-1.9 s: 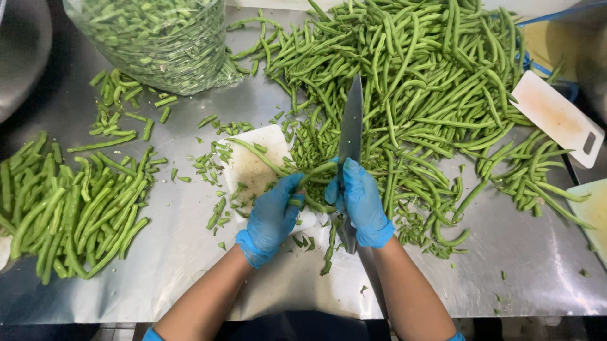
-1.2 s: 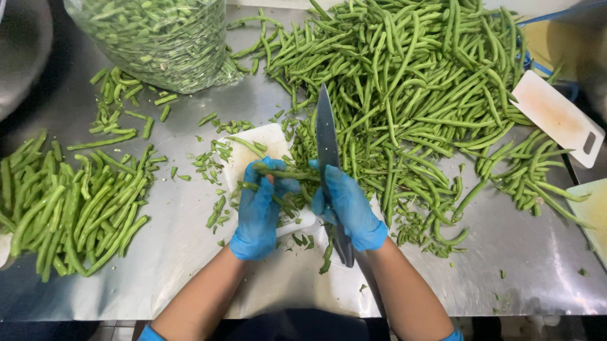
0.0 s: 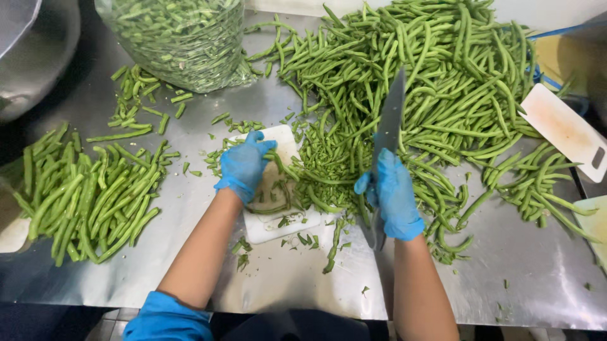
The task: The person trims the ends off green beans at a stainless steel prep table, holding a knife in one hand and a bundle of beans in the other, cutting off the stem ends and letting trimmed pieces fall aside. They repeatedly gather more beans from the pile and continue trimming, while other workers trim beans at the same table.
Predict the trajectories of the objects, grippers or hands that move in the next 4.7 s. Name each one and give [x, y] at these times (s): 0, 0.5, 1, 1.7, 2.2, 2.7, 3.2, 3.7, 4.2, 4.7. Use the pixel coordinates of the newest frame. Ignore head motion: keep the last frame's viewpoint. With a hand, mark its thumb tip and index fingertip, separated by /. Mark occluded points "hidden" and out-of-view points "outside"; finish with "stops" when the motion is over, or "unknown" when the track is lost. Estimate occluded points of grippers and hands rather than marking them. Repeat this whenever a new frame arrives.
large steel chef's knife: [385, 157] [355, 160] [356, 168] [380, 157] [312, 185] [396, 152] [338, 177] [344, 169] [357, 165] [325, 188]
small bundle of green beans: [273, 163] [289, 169] [311, 191] [260, 171] [287, 186] [323, 213] [298, 192] [297, 198] [278, 186] [282, 184]
left hand: [265, 160]/[274, 145] [278, 177]/[280, 164] [295, 201]/[302, 186] [269, 170]/[269, 166] [294, 191]/[299, 179] [321, 208]/[331, 196] [308, 198]/[312, 194] [309, 204]/[315, 190] [294, 186]/[291, 177] [300, 188]/[308, 174]
right hand: [385, 153]/[367, 156] [354, 166]/[343, 158] [357, 163]/[337, 180] [382, 158]/[364, 145] [325, 191]/[313, 203] [398, 149]/[383, 156] [339, 183]/[332, 179] [349, 166]/[335, 183] [355, 168]/[339, 166] [327, 195]/[318, 208]

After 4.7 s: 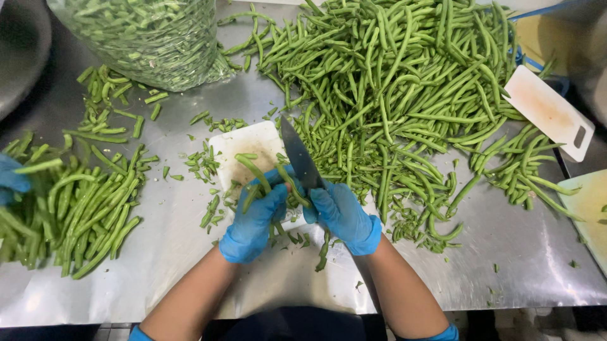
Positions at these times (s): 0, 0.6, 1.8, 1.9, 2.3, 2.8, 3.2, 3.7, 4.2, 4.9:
large steel chef's knife: [312, 184] [376, 144] [340, 157] [328, 163] [323, 170] [339, 161] [324, 164] [338, 159] [377, 143] [344, 157]
small bundle of green beans: [268, 183] [49, 176] hidden hidden hidden hidden hidden hidden hidden hidden
small bundle of green beans: hidden hidden hidden hidden [296, 184] [298, 183] [275, 168] [293, 191] [319, 196] [300, 176]
left hand: [287, 186]/[294, 170] [64, 190]/[48, 184] [284, 193]/[284, 176] [280, 200]/[273, 172] [278, 197]/[282, 180] [294, 192]/[298, 176] [274, 174]/[278, 159] [284, 184]/[295, 177] [300, 203]/[305, 185] [280, 189]/[284, 170]
right hand: [314, 191]/[307, 204] [367, 144]/[367, 151] [339, 162]/[330, 151] [328, 169]/[322, 153] [321, 177]/[316, 157] [340, 158]/[323, 171] [326, 167]/[312, 172] [339, 164]/[330, 165] [373, 147]/[361, 140] [345, 163]/[335, 157]

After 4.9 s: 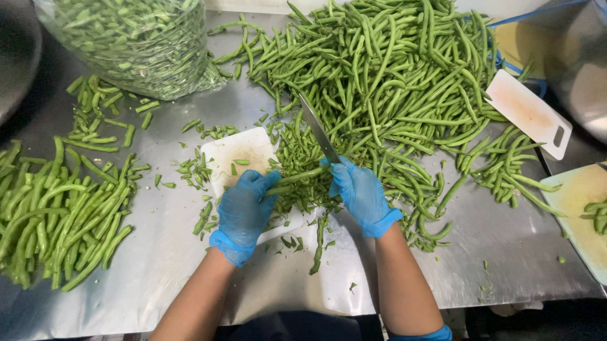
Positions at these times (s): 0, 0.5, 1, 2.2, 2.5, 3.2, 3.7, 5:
large steel chef's knife: [335, 161] [347, 155] [324, 168] [361, 153] [360, 150] [462, 174] [468, 181] [486, 176]
small bundle of green beans: [292, 181] [239, 172] [266, 188] hidden hidden hidden hidden hidden
scattered bean end trimmings: [194, 170] [194, 170] [194, 170] [201, 205] [226, 165] hidden hidden hidden
handful of untrimmed green beans: hidden hidden hidden hidden hidden [402, 189] [405, 193] [436, 184]
left hand: [273, 194]/[276, 175] [268, 176]/[270, 167] [292, 186]/[294, 176] [227, 216]/[194, 171] [250, 152]/[218, 112] [366, 201]/[377, 200] [373, 204]/[395, 191] [396, 186]/[393, 174]
right hand: [336, 166]/[327, 161] [349, 159]/[332, 178] [326, 168]/[313, 186] [358, 147]/[348, 148] [358, 143]/[350, 153] [466, 171]/[441, 166] [475, 168]/[446, 171] [518, 169]/[467, 153]

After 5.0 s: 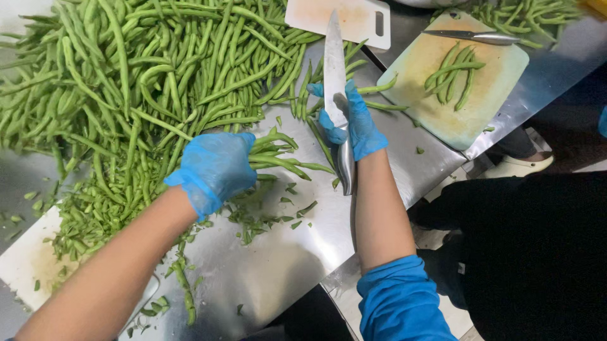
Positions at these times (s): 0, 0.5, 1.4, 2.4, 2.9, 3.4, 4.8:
large steel chef's knife: [336, 102] [328, 112] [326, 120] [314, 119] [326, 116] [333, 113] [239, 141]
handful of untrimmed green beans: [266, 156] [113, 244] [59, 288] [59, 288] [59, 288] hidden hidden
large handful of untrimmed green beans: hidden hidden [91, 87] [81, 89] [75, 90] [159, 232] [132, 256]
left hand: [251, 169]/[244, 157] [113, 266]/[101, 249] [144, 65]/outside unknown
right hand: [353, 83]/[312, 88] [337, 89]/[303, 100] [329, 96]/[303, 110] [308, 94]/[290, 107] [324, 87]/[298, 102] [333, 80]/[311, 99] [215, 143]/[218, 144]

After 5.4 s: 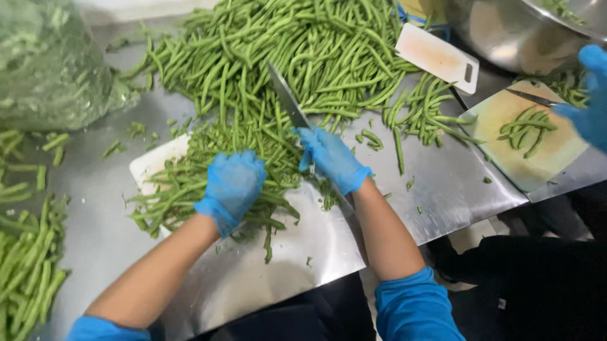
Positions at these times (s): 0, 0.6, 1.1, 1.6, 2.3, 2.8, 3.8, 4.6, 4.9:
large steel chef's knife: [306, 132] [249, 138] [232, 159] [252, 165] [284, 136] [254, 182] [289, 141] [257, 174] [317, 120]
small bundle of green beans: hidden hidden hidden hidden [195, 178] [194, 185] [225, 190] [252, 207] [190, 193]
left hand: [257, 173]/[254, 174] [214, 174]/[213, 152] [205, 174]/[204, 153] [221, 201]/[225, 176] [185, 189]/[181, 174] [199, 180]/[202, 168] [230, 196]/[222, 182] [244, 203]/[245, 186] [200, 192]/[193, 185]
right hand: [303, 133]/[296, 133] [254, 155]/[245, 143] [232, 169]/[223, 162] [260, 156]/[248, 181] [290, 123]/[273, 124] [251, 185]/[244, 189] [292, 134]/[283, 139] [266, 162]/[261, 186] [304, 124]/[294, 134]

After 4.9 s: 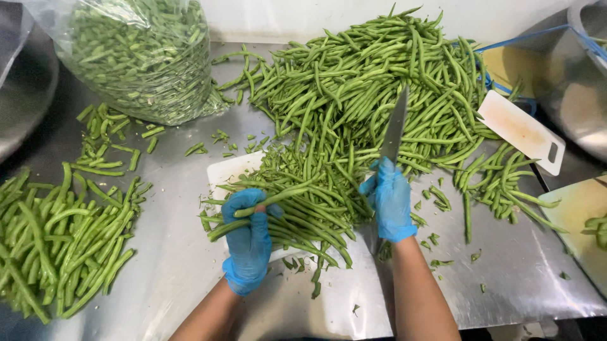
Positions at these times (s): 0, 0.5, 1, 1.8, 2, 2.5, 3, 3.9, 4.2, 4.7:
large steel chef's knife: [387, 166] [320, 199] [359, 176] [336, 185] [337, 191] [321, 199] [353, 175] [359, 196] [374, 177] [358, 180]
small bundle of green beans: [256, 208] [273, 223] [284, 218] [302, 207] [304, 220] [265, 213] [291, 221] [307, 202] [319, 203] [265, 190]
left hand: [265, 209]/[261, 201] [285, 219]/[282, 211] [281, 214]/[286, 186] [294, 219]/[297, 200] [299, 222]/[305, 205] [286, 210]/[290, 203] [293, 227]/[301, 214] [296, 217]/[302, 196] [307, 213]/[315, 195] [274, 187]/[274, 187]
right hand: [374, 168]/[359, 174] [321, 207]/[313, 200] [350, 183]/[349, 168] [337, 186]/[327, 194] [340, 185]/[324, 208] [327, 202]/[311, 205] [348, 183]/[342, 172] [356, 194]/[344, 185] [375, 177]/[351, 193] [359, 179]/[346, 168]

